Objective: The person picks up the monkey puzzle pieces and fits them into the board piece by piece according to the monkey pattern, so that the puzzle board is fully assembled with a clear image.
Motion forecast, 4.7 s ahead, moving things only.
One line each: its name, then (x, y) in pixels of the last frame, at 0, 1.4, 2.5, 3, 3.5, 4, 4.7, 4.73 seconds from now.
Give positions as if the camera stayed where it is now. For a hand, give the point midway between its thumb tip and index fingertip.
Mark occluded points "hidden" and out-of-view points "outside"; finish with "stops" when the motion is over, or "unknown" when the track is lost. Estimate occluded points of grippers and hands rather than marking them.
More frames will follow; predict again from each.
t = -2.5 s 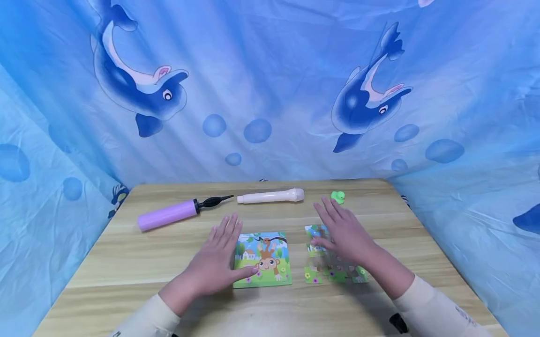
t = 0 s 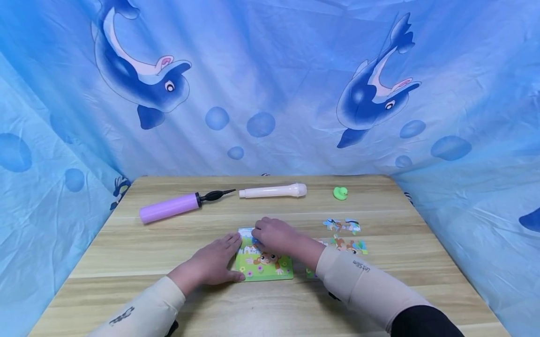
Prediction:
puzzle edge piece with branch and monkey tail: (334, 225) (334, 225) hidden (331, 224) (328, 223) (301, 219) (263, 234) (263, 234)
right hand: (250, 242) (249, 244) (304, 213) (327, 227) (326, 227) (297, 223) (260, 239) (259, 239)

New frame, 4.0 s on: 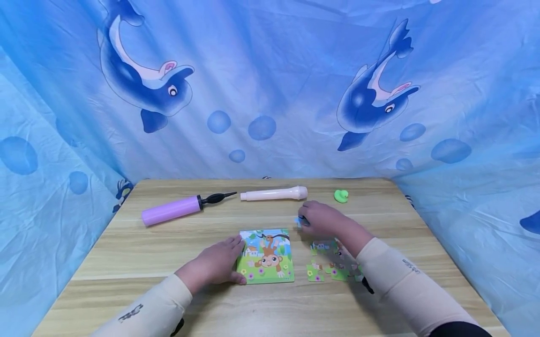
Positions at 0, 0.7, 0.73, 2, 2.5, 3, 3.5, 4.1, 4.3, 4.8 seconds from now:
puzzle edge piece with branch and monkey tail: (302, 221) (264, 236) stops
puzzle corner piece with branch end: (354, 227) (354, 227) (354, 227) (354, 227) (354, 227) (354, 227) (351, 223) (338, 219) (322, 218) (285, 224)
right hand: (298, 225) (261, 241) (260, 241) (256, 236) (306, 211) (342, 218) (346, 228) (333, 223) (318, 220) (280, 227)

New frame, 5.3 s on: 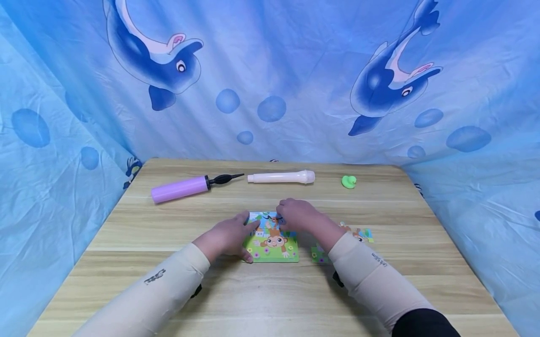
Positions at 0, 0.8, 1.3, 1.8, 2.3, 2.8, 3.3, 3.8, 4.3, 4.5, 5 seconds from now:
puzzle edge piece with house: (325, 230) (325, 230) (325, 230) (325, 230) (324, 230) (305, 228) (257, 232) stops
right hand: (277, 225) (274, 226) (281, 213) (315, 219) (320, 232) (303, 231) (263, 237) (254, 237) (253, 236) (255, 232) (289, 209)

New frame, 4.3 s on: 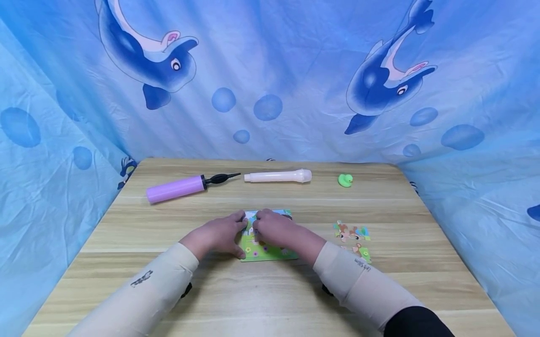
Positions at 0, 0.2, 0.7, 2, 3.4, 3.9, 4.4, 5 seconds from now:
puzzle piece with monkey face: (343, 231) (343, 231) hidden (345, 233) (321, 227) (305, 238) (305, 237) (296, 231)
right hand: (250, 236) (252, 231) (286, 207) (339, 233) (318, 229) (298, 227) (306, 240) (296, 233)

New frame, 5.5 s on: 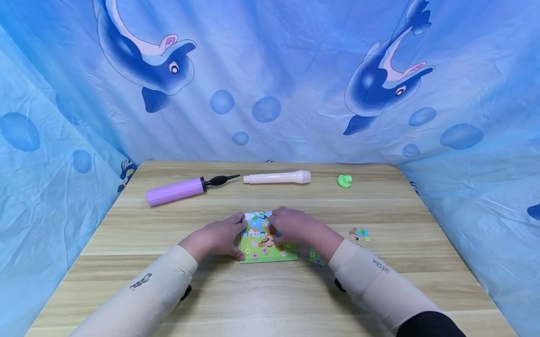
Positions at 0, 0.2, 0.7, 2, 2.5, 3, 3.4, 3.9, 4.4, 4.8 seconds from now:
puzzle edge piece with monkey ear and tree: (360, 234) (360, 234) (360, 234) hidden (359, 233) (358, 231) (341, 229) (296, 227) (282, 235) (282, 235)
right hand: (270, 238) (266, 237) (263, 246) (310, 220) (349, 233) (350, 235) (332, 232) (289, 233) (269, 240) (267, 241)

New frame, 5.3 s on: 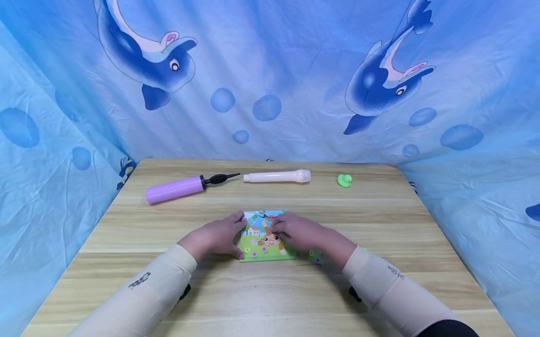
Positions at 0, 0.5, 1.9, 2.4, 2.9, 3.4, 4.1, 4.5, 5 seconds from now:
green puzzle corner piece with flowers: (316, 256) (316, 256) (301, 252) (268, 249) (250, 246) (249, 247) (250, 250) stops
right hand: (271, 236) (292, 228) (300, 256) (269, 253) (255, 250) (250, 257) (255, 252) (280, 237) (313, 236)

